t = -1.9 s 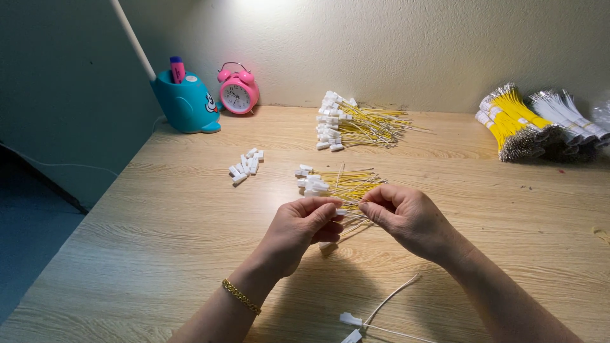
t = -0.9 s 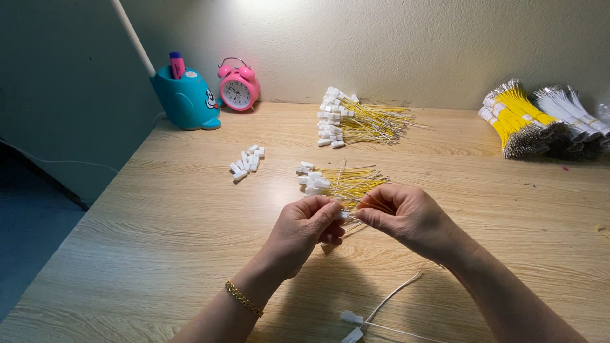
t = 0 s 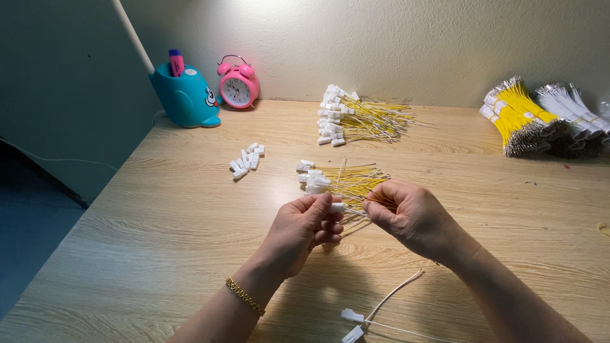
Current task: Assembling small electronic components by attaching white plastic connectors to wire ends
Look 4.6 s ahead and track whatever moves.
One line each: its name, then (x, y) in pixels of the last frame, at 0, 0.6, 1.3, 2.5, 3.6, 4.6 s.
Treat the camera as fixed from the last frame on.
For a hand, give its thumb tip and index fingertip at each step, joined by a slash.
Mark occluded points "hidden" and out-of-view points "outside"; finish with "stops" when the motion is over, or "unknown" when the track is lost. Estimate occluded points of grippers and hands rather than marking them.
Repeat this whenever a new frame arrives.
white connector with wire: (353, 315) (353, 315) (353, 315) (353, 315) (350, 275) (344, 209)
left hand: (329, 194)/(340, 202) (333, 194)/(341, 204) (333, 195)/(341, 206) (338, 199)/(343, 212) (348, 279)/(348, 274) (347, 204)/(350, 203)
right hand: (368, 211)/(369, 213) (364, 208)/(368, 215) (364, 208)/(368, 213) (355, 210)/(359, 214) (373, 197)/(375, 202) (366, 205)/(364, 205)

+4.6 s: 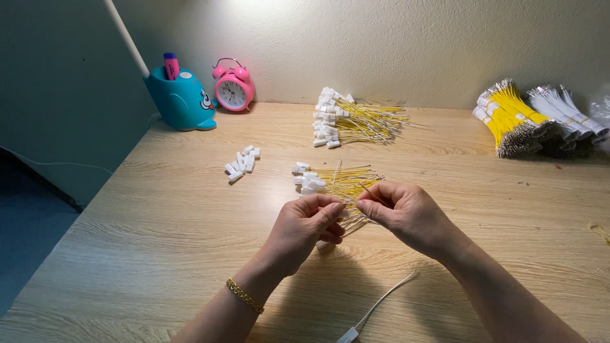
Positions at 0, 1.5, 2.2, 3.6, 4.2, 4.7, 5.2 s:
white connector with wire: (348, 335) (348, 335) (348, 335) (347, 319) (335, 208) stops
left hand: (341, 205)/(345, 204) (334, 204)/(335, 196) (340, 209)/(341, 201) (332, 320)/(330, 322) (332, 208)/(327, 204) (323, 199)/(333, 206) (325, 199)/(335, 209)

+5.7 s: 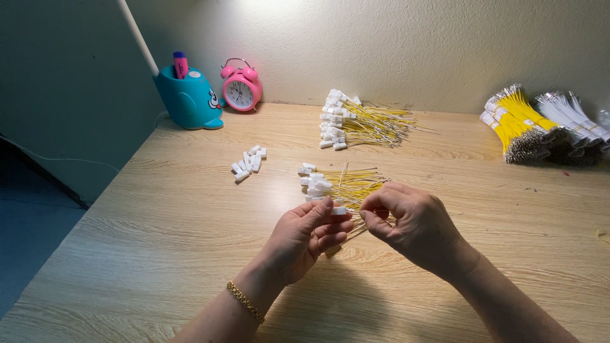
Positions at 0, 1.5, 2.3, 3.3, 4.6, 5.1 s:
bunch of yellow and white wires with connectors: (341, 195) (336, 207) (331, 195) (331, 183) (346, 105) hidden
left hand: (329, 202)/(340, 208) (326, 202)/(321, 196) (306, 205)/(306, 193) (323, 155)/(317, 143) (298, 144)/(295, 140) (299, 148)/(295, 142)
right hand: (365, 213)/(366, 216) (345, 261)/(334, 186) (338, 237)/(331, 168) (340, 188)/(344, 186) (364, 119)/(361, 87) (332, 148)/(353, 88)

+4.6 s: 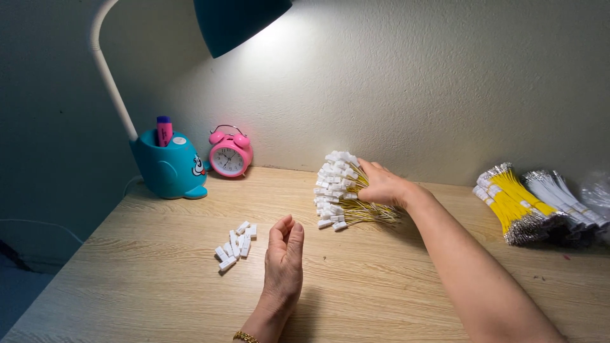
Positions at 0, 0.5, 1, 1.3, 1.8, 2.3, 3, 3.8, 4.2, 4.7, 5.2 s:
bundle of white wires: hidden hidden hidden hidden (589, 216) (593, 210) (423, 274) (382, 311) (386, 318) (374, 304) (370, 291)
yellow rubber band: hidden hidden hidden hidden hidden hidden (439, 275) (391, 294) (395, 298) (392, 292) (394, 288)
white paper wrapper: hidden hidden hidden hidden hidden hidden (453, 278) (396, 288) (399, 294) (392, 285) (387, 270)
left hand: (297, 227)/(291, 217) (298, 229)/(291, 218) (294, 231)/(288, 219) (296, 233)/(288, 220) (297, 237)/(287, 221) (299, 240)/(289, 223) (413, 312)/(413, 259) (392, 334)/(392, 318) (396, 336)/(397, 318) (377, 315)/(377, 293) (374, 303)/(380, 287)
right hand: (365, 196)/(359, 159) (331, 225)/(352, 161) (349, 216)/(374, 155) (562, 184)/(555, 177) (586, 209)/(588, 222) (593, 212)/(609, 216) (445, 290)/(445, 282) (395, 306)/(399, 301) (404, 302)/(404, 306) (405, 306)/(407, 310) (412, 301)/(406, 300)

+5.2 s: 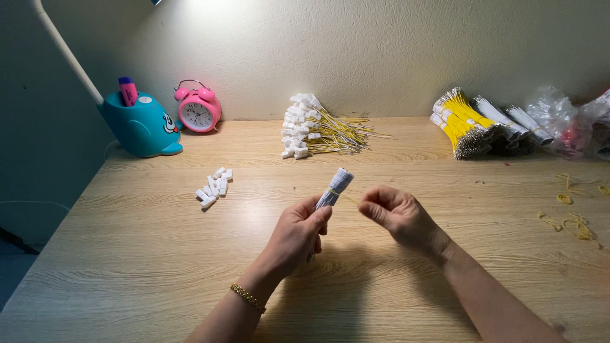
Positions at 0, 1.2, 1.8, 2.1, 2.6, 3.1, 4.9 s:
bundle of white wires: (326, 201) (376, 264) (338, 229) (343, 229) (343, 234) (356, 248) (354, 271)
white paper wrapper: (338, 183) (393, 254) (355, 208) (361, 207) (368, 205) (480, 142) hidden
left hand: (328, 209)/(335, 198) (367, 271)/(385, 278) (347, 231)/(339, 249) (352, 229)/(345, 250) (344, 232)/(365, 243) (357, 255)/(343, 268) outside
right hand: (360, 204)/(356, 205) (391, 196)/(390, 197) (493, 186)/(495, 185) (447, 197)/(451, 181) (379, 201)/(374, 211) (479, 147)/(481, 144) (352, 282)/(353, 249)

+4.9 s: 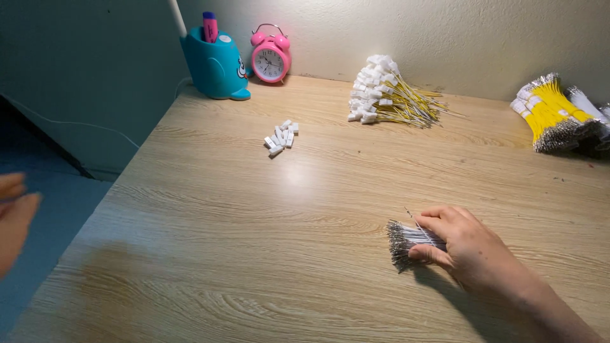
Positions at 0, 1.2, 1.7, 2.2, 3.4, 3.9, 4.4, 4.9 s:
bundle of white wires: (422, 244) (454, 260) stops
small bunch of white wires: hidden (427, 222) (445, 197) (426, 181) (425, 169) (433, 175) (421, 185) (422, 185)
left hand: (67, 189)/(54, 161) (310, 156)/(307, 153) (389, 188)/(397, 175) (418, 183)/(417, 178) (407, 180)/(404, 172) (416, 218)/(421, 204) (406, 185)/(404, 182) (402, 185)/(400, 186)
right hand: (412, 255)/(414, 225) (435, 231)/(426, 238) (450, 202)/(444, 217) (431, 186)/(429, 195) (424, 171)/(422, 182) (429, 182)/(425, 187) (422, 190)/(420, 196) (418, 190)/(418, 195)

